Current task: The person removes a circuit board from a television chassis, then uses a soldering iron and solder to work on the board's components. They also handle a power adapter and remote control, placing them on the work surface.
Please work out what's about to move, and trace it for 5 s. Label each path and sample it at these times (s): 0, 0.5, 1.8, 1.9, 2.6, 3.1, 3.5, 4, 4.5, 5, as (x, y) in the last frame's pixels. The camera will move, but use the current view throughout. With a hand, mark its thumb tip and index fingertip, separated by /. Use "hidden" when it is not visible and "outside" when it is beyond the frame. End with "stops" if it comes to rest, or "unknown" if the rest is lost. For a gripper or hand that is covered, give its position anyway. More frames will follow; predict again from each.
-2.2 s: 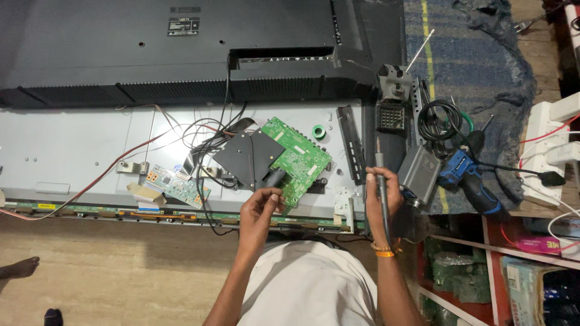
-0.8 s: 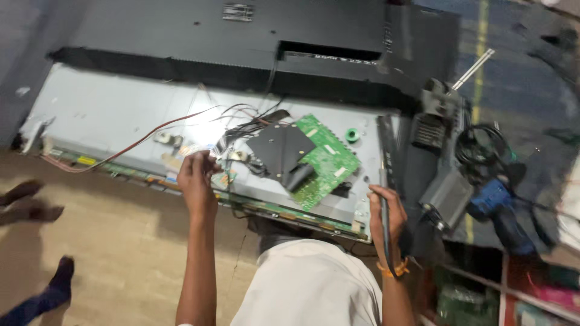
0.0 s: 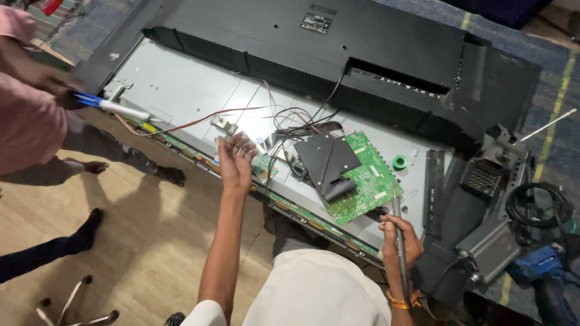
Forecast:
grey soldering iron: (399, 231) (401, 242) (401, 231) (404, 231) (404, 238) (406, 241) (403, 239) (381, 242) stops
blue and silver desoldering pump: (113, 107) (193, 146) (298, 156) (303, 161) (316, 158) (320, 160) (305, 162) (302, 171) (308, 172) (313, 170)
left hand: (215, 139)/(236, 134) (202, 142)/(212, 137) (273, 142)/(301, 162) (263, 146)/(302, 169) (278, 140)/(314, 175) (311, 140)/(320, 164) (302, 157)/(296, 139) (302, 168)/(293, 152) (309, 168)/(298, 151) (315, 169)/(308, 151)
right hand: (389, 222)/(390, 216) (390, 220)/(392, 214) (393, 220)/(392, 214) (395, 220)/(394, 214) (394, 230)/(393, 223) (395, 230)/(395, 224) (392, 232)/(400, 223) (368, 235)/(373, 230) stops

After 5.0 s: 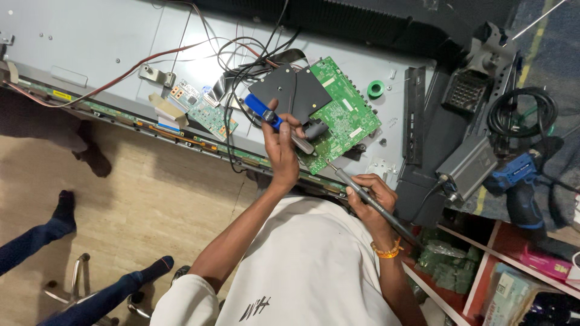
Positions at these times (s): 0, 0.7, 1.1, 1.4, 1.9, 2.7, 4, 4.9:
grey soldering iron: (363, 194) (364, 193) (369, 194) (371, 194) (364, 196) (365, 195) (364, 193) (385, 197)
blue and silver desoldering pump: (282, 127) (307, 132) (299, 133) (256, 123) (281, 116) (285, 115) (310, 124) (265, 114)
left hand: (285, 124)/(275, 103) (315, 135)/(309, 110) (302, 133)/(301, 113) (191, 103)/(245, 127) (263, 101)/(276, 95) (289, 115)/(273, 89) (314, 127)/(305, 99) (216, 96)/(262, 112)
right hand: (348, 187)/(353, 180) (349, 186)/(354, 178) (355, 186)/(361, 180) (358, 187)/(364, 180) (349, 188)/(353, 179) (349, 186)/(354, 178) (350, 186)/(353, 178) (374, 192)/(379, 185)

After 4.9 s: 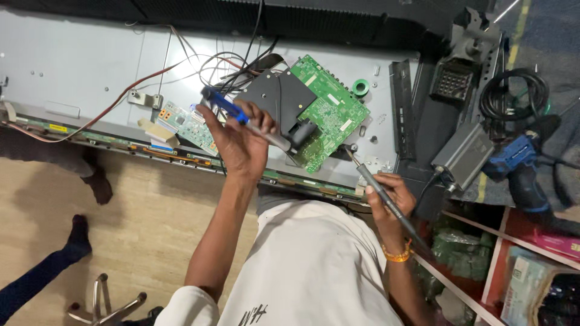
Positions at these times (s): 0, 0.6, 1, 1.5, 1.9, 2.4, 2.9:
grey soldering iron: (381, 190) (363, 189) stops
blue and silver desoldering pump: (248, 122) (263, 127) (271, 128) (274, 129) (279, 129) (283, 128) (287, 127)
left hand: (197, 111)/(246, 121) (247, 116)/(252, 100) (275, 127)/(255, 107) (278, 130)/(253, 103) (282, 130)/(260, 102) (287, 128)/(268, 101) (292, 129)/(274, 101)
right hand: (369, 186)/(374, 178) (348, 184)/(352, 175) stops

